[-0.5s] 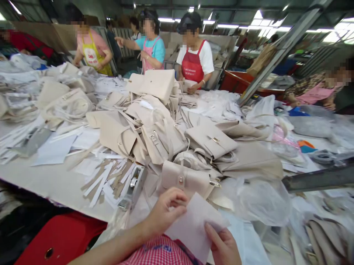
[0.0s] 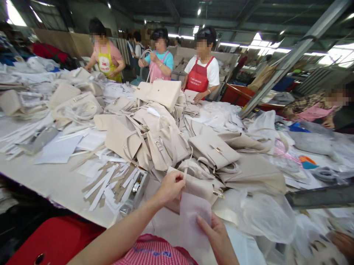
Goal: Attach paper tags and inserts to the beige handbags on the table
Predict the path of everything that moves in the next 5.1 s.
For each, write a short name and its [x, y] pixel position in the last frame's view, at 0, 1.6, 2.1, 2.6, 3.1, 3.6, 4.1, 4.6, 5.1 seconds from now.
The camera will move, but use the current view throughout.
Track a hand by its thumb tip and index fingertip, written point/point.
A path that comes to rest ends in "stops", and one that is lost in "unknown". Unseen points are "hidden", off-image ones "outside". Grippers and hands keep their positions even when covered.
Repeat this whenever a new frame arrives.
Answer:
white tissue paper sheet: [194, 217] [183, 192] [181, 199] [184, 206] [194, 201] [204, 199] [196, 201] [184, 201] [179, 203]
left hand: [184, 184]/[184, 185] [179, 197]/[177, 193] [171, 182]/[172, 190] unknown
right hand: [198, 214]/[195, 208] [186, 181]/[184, 182] [183, 178]/[185, 179] [183, 182]/[186, 183] [206, 201]/[202, 191] [202, 209]/[198, 211] [196, 222]/[195, 212] [192, 210]/[193, 199] [184, 184]/[184, 187]

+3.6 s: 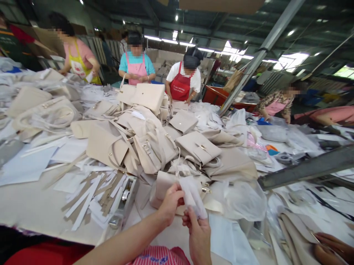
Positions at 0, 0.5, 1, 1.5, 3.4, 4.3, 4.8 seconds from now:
white tissue paper sheet: [192, 197] [186, 200] [174, 202] [169, 205] [177, 190] [177, 192] [175, 192]
left hand: [187, 195]/[186, 191] [184, 184]/[187, 188] [178, 187]/[175, 190] [174, 185]/[168, 189] [181, 182]/[175, 183] [179, 182]/[175, 184] [175, 187]/[176, 190]
right hand: [191, 207]/[188, 209] [186, 220]/[185, 210] [182, 209]/[182, 198] [173, 185]/[173, 189] [263, 226]/[262, 230] [246, 234]/[249, 244] [174, 189]/[180, 192]

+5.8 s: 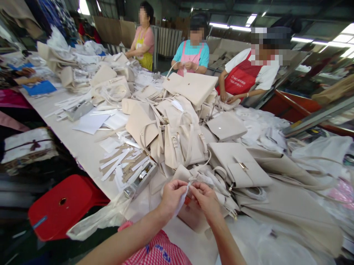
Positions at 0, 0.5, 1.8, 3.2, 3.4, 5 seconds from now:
white tissue paper sheet: [181, 200] [185, 196] [172, 215] hidden hidden hidden
beige handbag with straps and zipper: [192, 208] [192, 208] [189, 200] [178, 216] [190, 205] [189, 194]
left hand: [188, 188]/[188, 188] [190, 191]/[184, 189] [179, 210]/[173, 205] [187, 157]/[186, 160] [185, 168]/[184, 167] [182, 174]/[186, 173]
right hand: [189, 184]/[191, 187] [191, 185]/[195, 185] [203, 216]/[200, 202] [272, 215]/[291, 195] [248, 201]/[258, 189] outside/[278, 260]

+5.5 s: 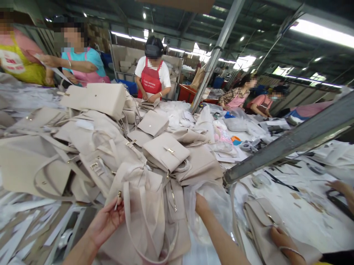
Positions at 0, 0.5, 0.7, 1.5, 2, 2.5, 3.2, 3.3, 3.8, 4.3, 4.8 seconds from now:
beige handbag with straps and zipper: [136, 215] [136, 216] [136, 217] [135, 216] [136, 215] [137, 214] [136, 220] [135, 216] [128, 227] [128, 221] [126, 225]
small translucent wrapping piece: hidden hidden hidden hidden hidden hidden [186, 225] outside [119, 214] [118, 214] [116, 212]
left hand: [121, 200]/[119, 201] [120, 201]/[122, 202] [120, 201]/[121, 202] [120, 200]/[121, 202] [122, 199]/[122, 200] [123, 198]/[123, 200] [122, 199]/[120, 203] [122, 200]/[119, 204] [110, 210]/[113, 209] [116, 207]/[112, 211] [115, 207]/[113, 210]

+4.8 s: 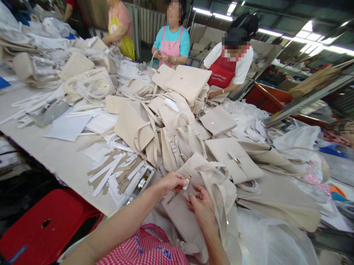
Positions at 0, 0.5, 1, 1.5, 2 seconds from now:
beige handbag with straps and zipper: [199, 206] [199, 202] [200, 201] stops
left hand: [190, 185]/[185, 185] [190, 184]/[183, 185] [191, 182]/[182, 181] [189, 182]/[181, 178] [185, 182]/[182, 177]
right hand: [189, 193]/[192, 187] [189, 187]/[191, 187] [189, 185]/[191, 184] [188, 183]/[188, 184] [187, 181]/[186, 185]

